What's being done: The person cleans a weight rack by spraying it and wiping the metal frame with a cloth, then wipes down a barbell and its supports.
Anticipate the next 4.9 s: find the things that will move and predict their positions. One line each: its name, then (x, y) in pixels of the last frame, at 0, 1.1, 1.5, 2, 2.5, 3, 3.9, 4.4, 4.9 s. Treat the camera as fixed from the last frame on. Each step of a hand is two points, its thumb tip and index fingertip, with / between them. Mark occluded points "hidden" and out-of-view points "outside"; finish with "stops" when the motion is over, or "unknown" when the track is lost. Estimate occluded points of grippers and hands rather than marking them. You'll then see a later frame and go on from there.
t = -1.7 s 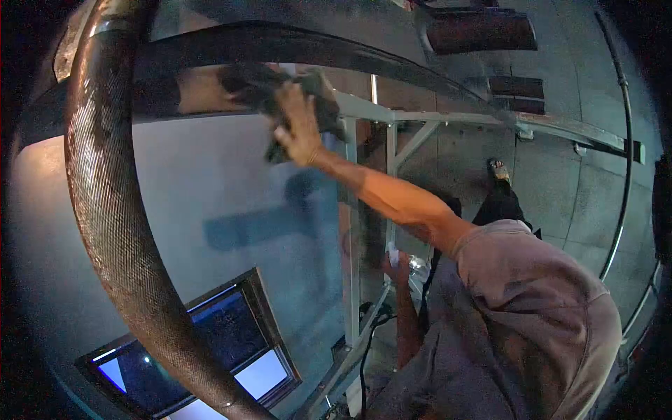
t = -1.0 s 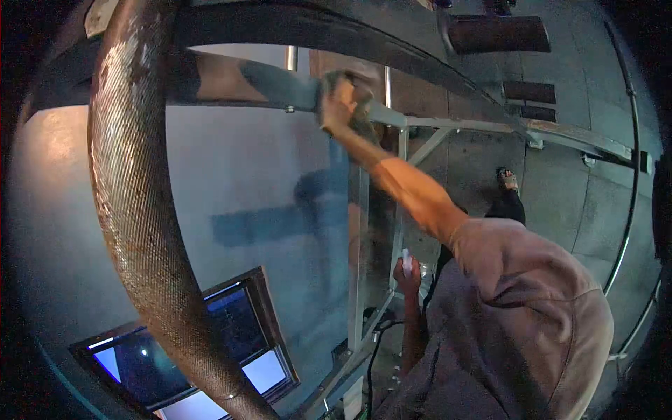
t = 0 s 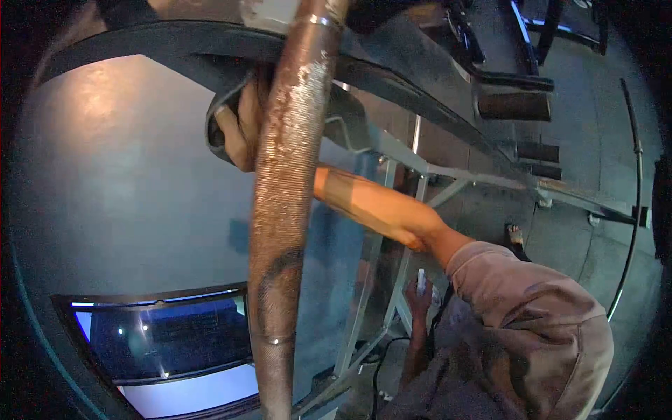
dark green cloth: (226, 113) (397, 135) (393, 132) (425, 189) (446, 197) (300, 122) (305, 106) (368, 136) (389, 136)
clear spray bottle: (425, 288) (419, 298) (419, 301) (423, 296) (434, 281) (426, 284) (425, 289) (425, 294) (424, 301)
left hand: (430, 282)/(422, 281) (422, 290)/(418, 293) (419, 294)/(419, 298) (424, 285)/(420, 287) (434, 271)/(430, 270) (424, 275)/(425, 276) (429, 281)/(425, 284) (427, 283)/(425, 284) (425, 290)/(421, 289)
right hand: (217, 124)/(227, 93) (368, 142)/(378, 139) (364, 147)/(375, 137) (444, 173)/(433, 178) (435, 195)/(438, 188) (302, 103)/(302, 87) (304, 127)/(307, 100) (379, 130)/(380, 117) (385, 130)/(393, 133)

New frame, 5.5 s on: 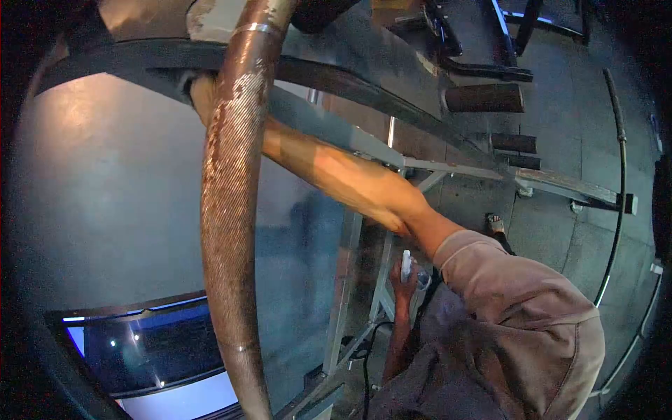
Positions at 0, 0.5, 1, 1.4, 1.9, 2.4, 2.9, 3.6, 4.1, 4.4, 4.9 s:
dark green cloth: (189, 82) (309, 95) (363, 152) (335, 125) (373, 159) (370, 162) (503, 237) (565, 325) (607, 354) (600, 377) (586, 351)
clear spray bottle: (414, 271) (415, 282) (413, 280) (407, 283) (412, 279) (413, 280) (437, 261) (467, 291) (466, 317) (509, 310) (514, 304)
left hand: (415, 261)/(409, 263) (415, 272)/(410, 274) (412, 269)/(409, 268) (405, 270)/(401, 267) (409, 270)/(406, 268) (405, 272)/(404, 270) (429, 248)/(424, 242) (466, 278)/(462, 269) (472, 305)/(467, 298) (514, 297)/(510, 289) (517, 291)/(513, 282)
right hand: (256, 111)/(263, 95) (268, 111)/(267, 92) (356, 152)/(355, 145) (339, 125)/(344, 108) (363, 161)/(373, 156) (356, 176)/(364, 170) (491, 225)/(494, 225) (556, 340)/(568, 337) (600, 365)/(605, 366) (594, 377)/(598, 381) (579, 361)/(586, 362)

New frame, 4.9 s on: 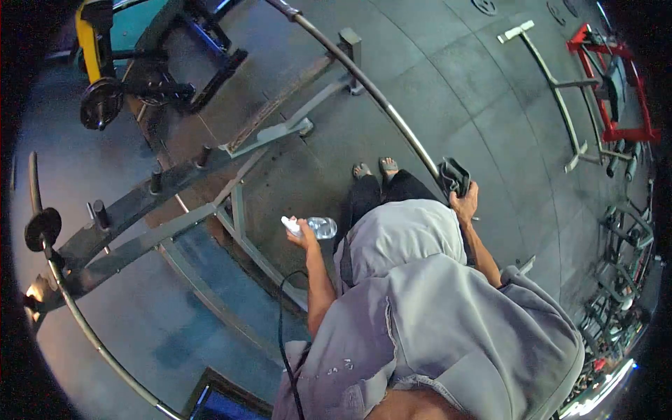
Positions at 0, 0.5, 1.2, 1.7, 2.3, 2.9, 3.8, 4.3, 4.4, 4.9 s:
dark green cloth: (454, 176) (459, 187) (490, 137) (504, 110) (530, 107) (524, 101) (492, 11) (501, 36) (501, 39) (476, 23)
clear spray bottle: (313, 227) (320, 234) (312, 223) (330, 184) (374, 229) (412, 70) (422, 47) (407, 52) (404, 52) (396, 53)
left hand: (299, 219)/(292, 216) (306, 224)/(302, 221) (296, 213)/(293, 212) (308, 187)/(302, 193) (372, 221)/(368, 229) (398, 63)/(388, 60) (399, 35)/(396, 44) (382, 33)/(379, 43) (378, 32)/(376, 43) (376, 35)/(372, 45)
right hand: (456, 191)/(468, 183) (458, 206)/(473, 197) (487, 222)/(502, 222) (510, 114)/(522, 109) (534, 102)/(537, 99) (529, 102)/(534, 99) (493, 8)/(491, 4) (505, 38)/(503, 36) (505, 43)/(504, 40) (482, 27)/(477, 20)

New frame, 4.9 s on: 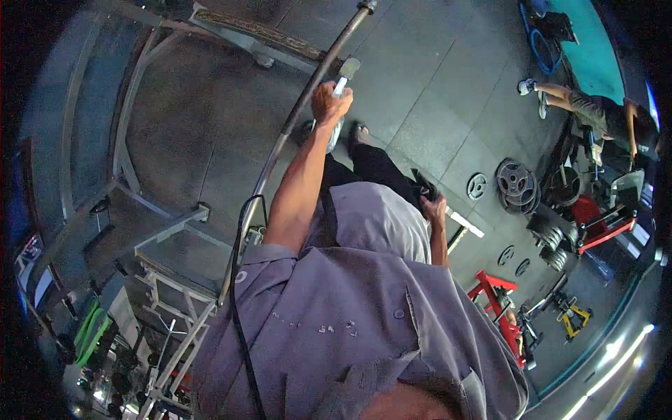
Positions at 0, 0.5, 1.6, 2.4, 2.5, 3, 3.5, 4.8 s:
dark green cloth: (425, 188) (417, 99) (349, 63) (352, 64) (354, 65) (356, 65) (347, 79) (437, 182)
clear spray bottle: (336, 118) (300, 141) (257, 206) (289, 141) (288, 138) (278, 152) (274, 149) (340, 101)
left hand: (348, 91)/(337, 91) (308, 126)/(300, 125) (248, 186)/(248, 191) (296, 121)/(288, 124) (293, 118)/(285, 121) (281, 131)/(273, 135) (275, 129)/(269, 132) (349, 81)/(338, 82)
right hand: (421, 195)/(430, 188) (423, 106)/(428, 93) (348, 77)/(348, 67) (359, 87)/(352, 75) (362, 86)/(354, 78) (357, 74)/(357, 65) (348, 74)/(349, 65) (425, 181)/(436, 180)

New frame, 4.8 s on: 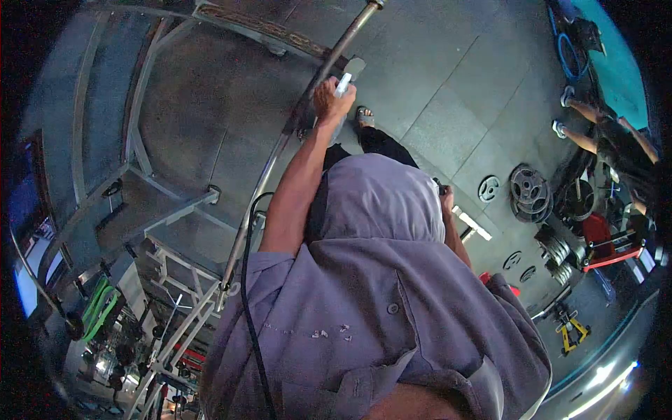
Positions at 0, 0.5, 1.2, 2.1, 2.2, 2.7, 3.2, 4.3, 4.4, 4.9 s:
dark green cloth: (441, 189) (441, 156) (346, 74) (359, 75) (359, 76) (349, 97) (344, 75) (343, 84) (355, 89) (356, 99)
clear spray bottle: (340, 105) (342, 108) (266, 200) (250, 203) (254, 203) (261, 206) (266, 219) (260, 225) (265, 223) (268, 224)
left hand: (350, 85)/(339, 85) (351, 89)/(341, 88) (255, 177)/(246, 180) (239, 182)/(237, 187) (240, 184)/(238, 189) (251, 187)/(247, 190) (252, 200)/(252, 204) (249, 207)/(248, 210) (253, 205)/(251, 207) (256, 208)/(254, 208)
right hand: (429, 187)/(440, 186) (436, 156)/(444, 149) (351, 82)/(344, 70) (362, 73)/(354, 60) (361, 80)/(352, 67) (351, 92)/(352, 79) (352, 90)/(340, 66) (355, 95)/(346, 73) (362, 84)/(360, 67) (354, 89)/(347, 72)

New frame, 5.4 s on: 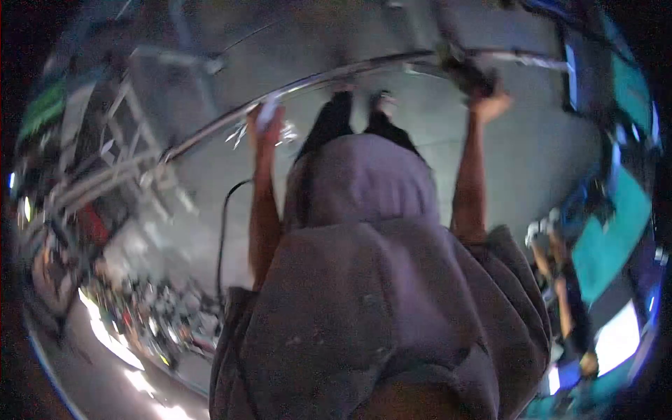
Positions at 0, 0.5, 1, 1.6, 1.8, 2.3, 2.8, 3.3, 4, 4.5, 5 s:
dark green cloth: (467, 73) (450, 97) (447, 83) (454, 86) (454, 77) (460, 81) (467, 87) (462, 106) (445, 174) (465, 142) (488, 100)
clear spray bottle: (275, 123) (289, 122) (294, 122) (294, 127) (300, 126) (300, 129) (313, 124) (316, 124) (430, 89) (438, 87) (414, 98)
left hand: (283, 108)/(279, 110) (292, 98)/(286, 101) (297, 98)/(291, 99) (300, 101)/(293, 103) (304, 103)/(296, 102) (305, 105)/(292, 100) (322, 100)/(314, 100) (326, 100)/(314, 94) (443, 92)/(438, 81) (459, 87)/(448, 76) (433, 94)/(425, 85)
right hand: (475, 84)/(488, 79) (463, 92)/(466, 76) (448, 93)/(457, 74) (454, 98)/(457, 77) (456, 90)/(466, 74) (460, 92)/(467, 74) (469, 92)/(472, 75) (461, 106)/(460, 90) (446, 176)/(448, 168) (434, 205)/(434, 199) (487, 110)/(497, 96)

